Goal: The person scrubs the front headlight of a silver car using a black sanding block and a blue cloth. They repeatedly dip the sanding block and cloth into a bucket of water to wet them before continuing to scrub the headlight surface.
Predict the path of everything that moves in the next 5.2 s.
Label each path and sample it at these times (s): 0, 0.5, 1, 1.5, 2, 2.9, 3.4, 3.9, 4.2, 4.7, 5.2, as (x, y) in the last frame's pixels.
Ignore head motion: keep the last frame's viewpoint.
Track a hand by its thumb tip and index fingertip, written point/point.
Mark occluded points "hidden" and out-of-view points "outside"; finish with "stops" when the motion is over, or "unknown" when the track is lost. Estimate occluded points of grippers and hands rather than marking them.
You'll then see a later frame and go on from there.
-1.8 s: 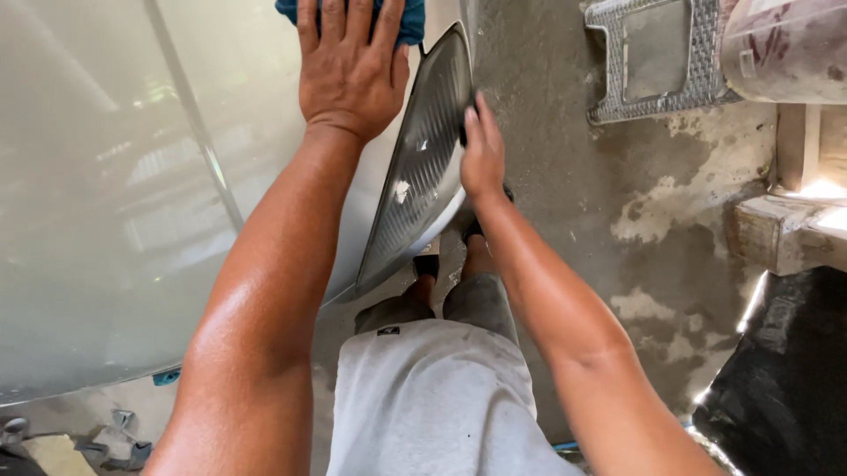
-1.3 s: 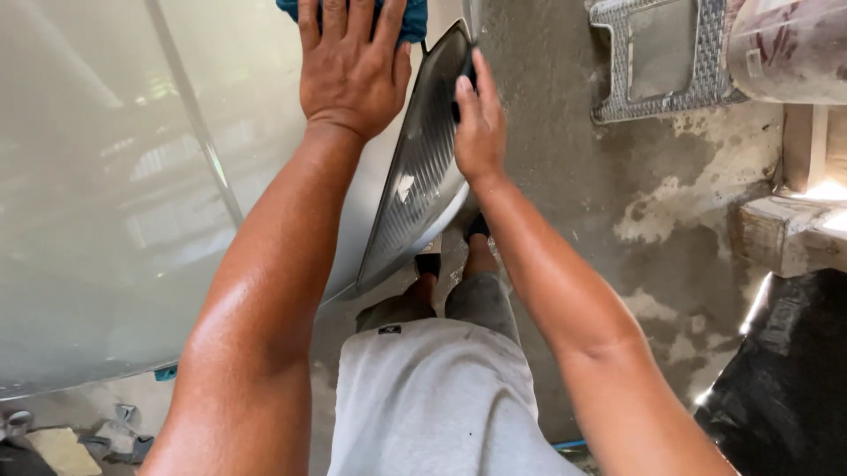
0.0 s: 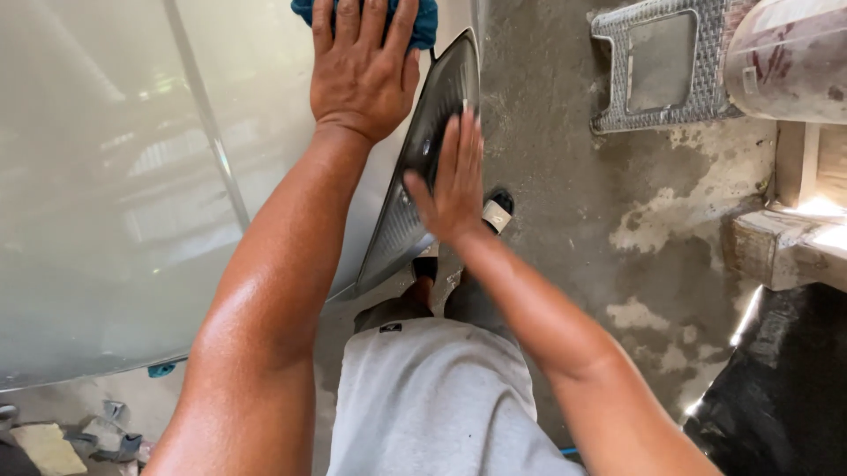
blue cloth: (367, 16) (368, 19) (367, 18) (368, 20) (371, 18) (368, 11) (369, 10) (296, 147) (259, 215) (260, 215) (259, 208)
black sanding block: hidden hidden hidden hidden hidden (455, 50) (420, 156) (394, 237) (401, 178) (405, 206) (411, 201)
right hand: (409, 175)/(456, 122) (412, 157)/(456, 101) (417, 124)/(463, 65) (420, 113)/(467, 52) (421, 117)/(465, 58) (408, 151)/(441, 80) (415, 140)/(455, 81) (360, 286)/(387, 236) (367, 198)/(411, 158) (373, 206)/(430, 183) (387, 208)/(441, 187)

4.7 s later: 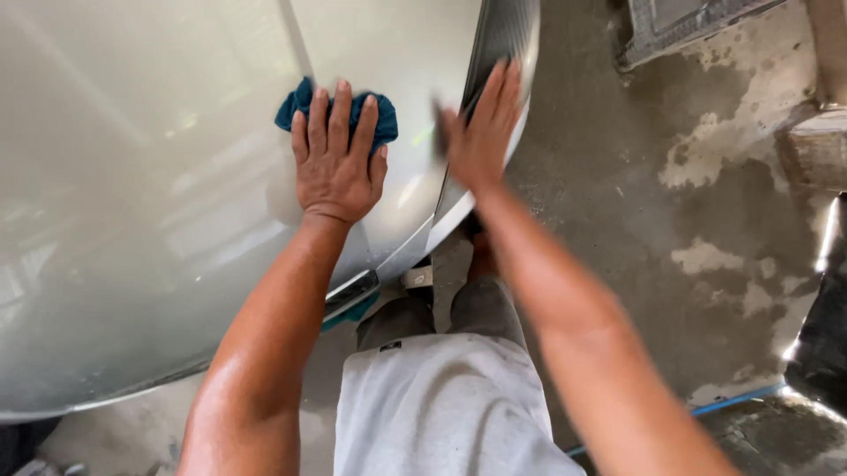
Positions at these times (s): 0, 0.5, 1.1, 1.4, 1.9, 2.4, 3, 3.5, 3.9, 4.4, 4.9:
blue cloth: (337, 116) (334, 112) (337, 119) (334, 116) (336, 118) (337, 116) (336, 116) (413, 140) outside (486, 71) (473, 123)
black sanding block: (476, 100) (483, 92) (495, 35) (464, 109) (482, 66) (520, 20) (508, 38) (529, 177) (585, 166) (607, 159) (608, 175)
left hand: (381, 145)/(369, 97) (379, 145)/(369, 98) (380, 151)/(369, 106) (378, 147)/(367, 103) (380, 150)/(369, 106) (380, 148)/(370, 103) (380, 148)/(368, 103) (445, 166)/(447, 118) outside (507, 122)/(526, 90) (475, 171)/(503, 147)
right hand: (443, 110)/(499, 67) (460, 103)/(512, 70) (467, 52)/outside (438, 140)/(472, 77) (451, 86)/(491, 22) (503, 31)/outside (487, 35)/outside (538, 176)/(531, 155) (593, 170)/(577, 145) (614, 161)/(596, 138) (623, 173)/(601, 149)

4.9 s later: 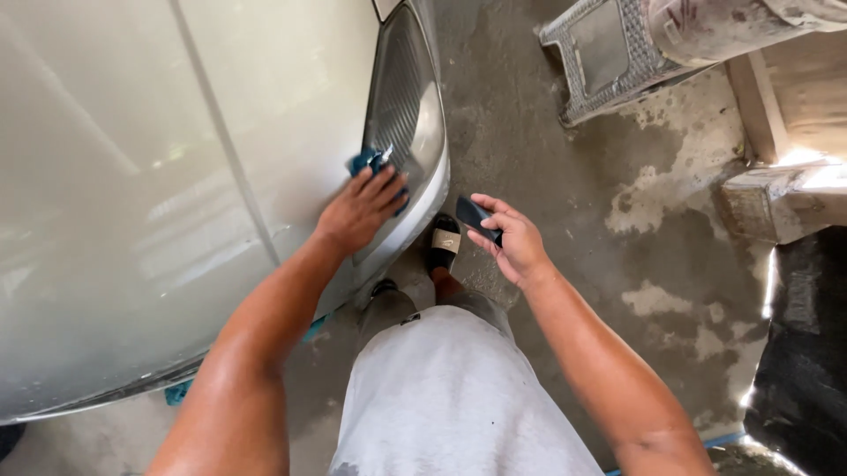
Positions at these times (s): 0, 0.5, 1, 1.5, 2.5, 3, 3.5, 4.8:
blue cloth: (376, 173) (375, 337) (368, 403) (496, 393) (781, 284) outside outside hidden
black sanding block: (479, 221) (403, 341) (397, 417) (530, 401) (831, 290) outside outside outside
left hand: (378, 213)/(404, 194) (381, 326)/(393, 313) (391, 419)/(396, 408) (520, 418)/(511, 402) (815, 300)/(798, 289) outside outside outside
right hand: (488, 220)/(475, 199) (407, 367)/(413, 313) (404, 424)/(413, 383) (547, 406)/(544, 395) outside outside outside outside

